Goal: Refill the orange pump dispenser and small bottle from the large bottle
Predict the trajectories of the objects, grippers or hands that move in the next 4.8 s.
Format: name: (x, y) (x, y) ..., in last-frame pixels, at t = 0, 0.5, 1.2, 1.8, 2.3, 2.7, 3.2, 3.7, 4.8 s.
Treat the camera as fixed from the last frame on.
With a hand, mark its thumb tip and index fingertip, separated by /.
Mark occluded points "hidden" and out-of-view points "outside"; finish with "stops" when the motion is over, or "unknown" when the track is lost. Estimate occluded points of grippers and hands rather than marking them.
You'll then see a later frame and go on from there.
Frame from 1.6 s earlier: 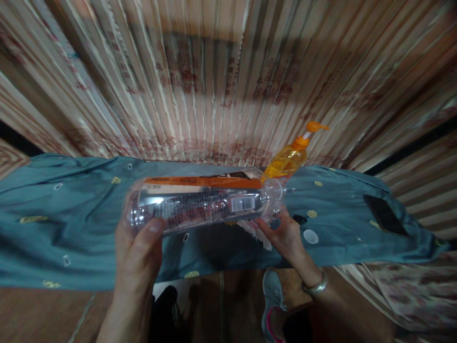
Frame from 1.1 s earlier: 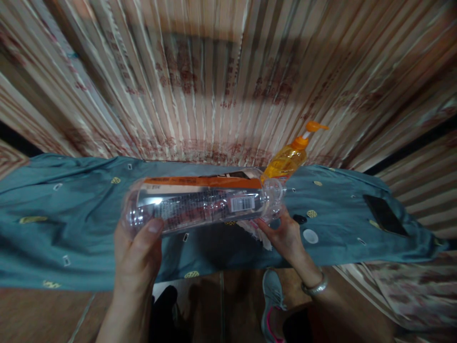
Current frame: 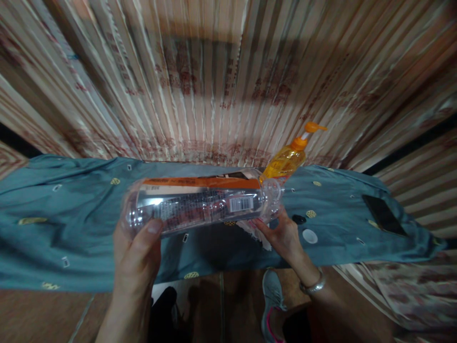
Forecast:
left hand: (166, 215)/(150, 183) (165, 216)/(153, 194) (164, 218)/(149, 187) (162, 221)/(145, 190) (163, 223)/(143, 189) (163, 222)/(148, 194) (163, 222)/(147, 194) (159, 220)/(150, 193) (162, 222)/(147, 188)

